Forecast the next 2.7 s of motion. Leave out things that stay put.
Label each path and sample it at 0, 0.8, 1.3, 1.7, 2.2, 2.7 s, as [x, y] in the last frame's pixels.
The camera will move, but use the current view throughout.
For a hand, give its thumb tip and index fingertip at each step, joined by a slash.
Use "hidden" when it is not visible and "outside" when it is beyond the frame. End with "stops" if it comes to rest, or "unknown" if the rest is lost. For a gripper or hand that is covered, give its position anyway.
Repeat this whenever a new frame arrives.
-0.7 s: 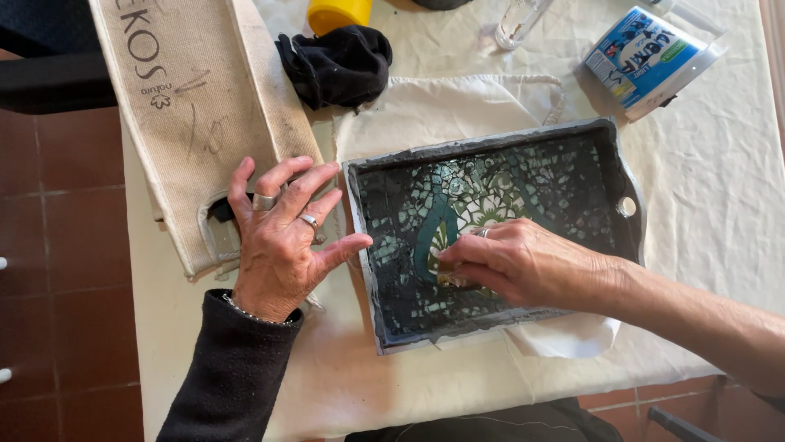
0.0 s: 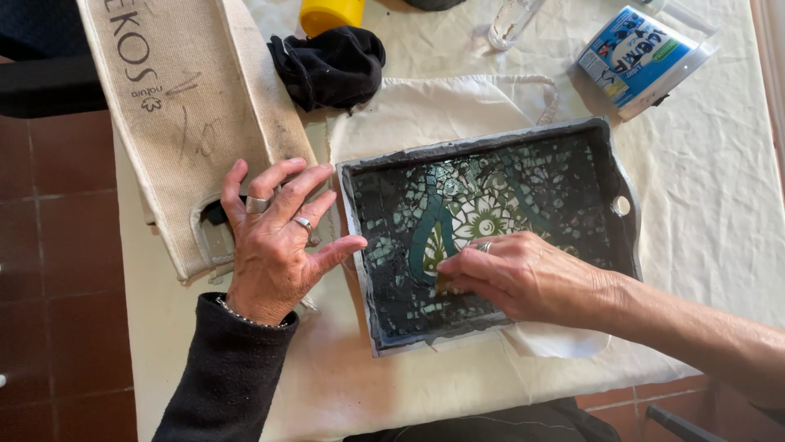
beige EKOS canvas bag: [199, 110] [199, 110] [199, 110] [199, 110] [204, 75] [236, 101]
small brown scrubbing pad: [450, 281] [429, 271] [427, 286] [475, 260] [544, 300] [544, 300]
left hand: [374, 241]/[337, 199] [373, 244]/[335, 200] [369, 245]/[331, 199] [270, 280]/[234, 244] [151, 138]/[118, 142] unknown
right hand: [459, 287]/[454, 273] [448, 271]/[440, 257] [449, 282]/[440, 265] [506, 231]/[470, 212] [343, 230]/[318, 202] [335, 203]/[300, 172]

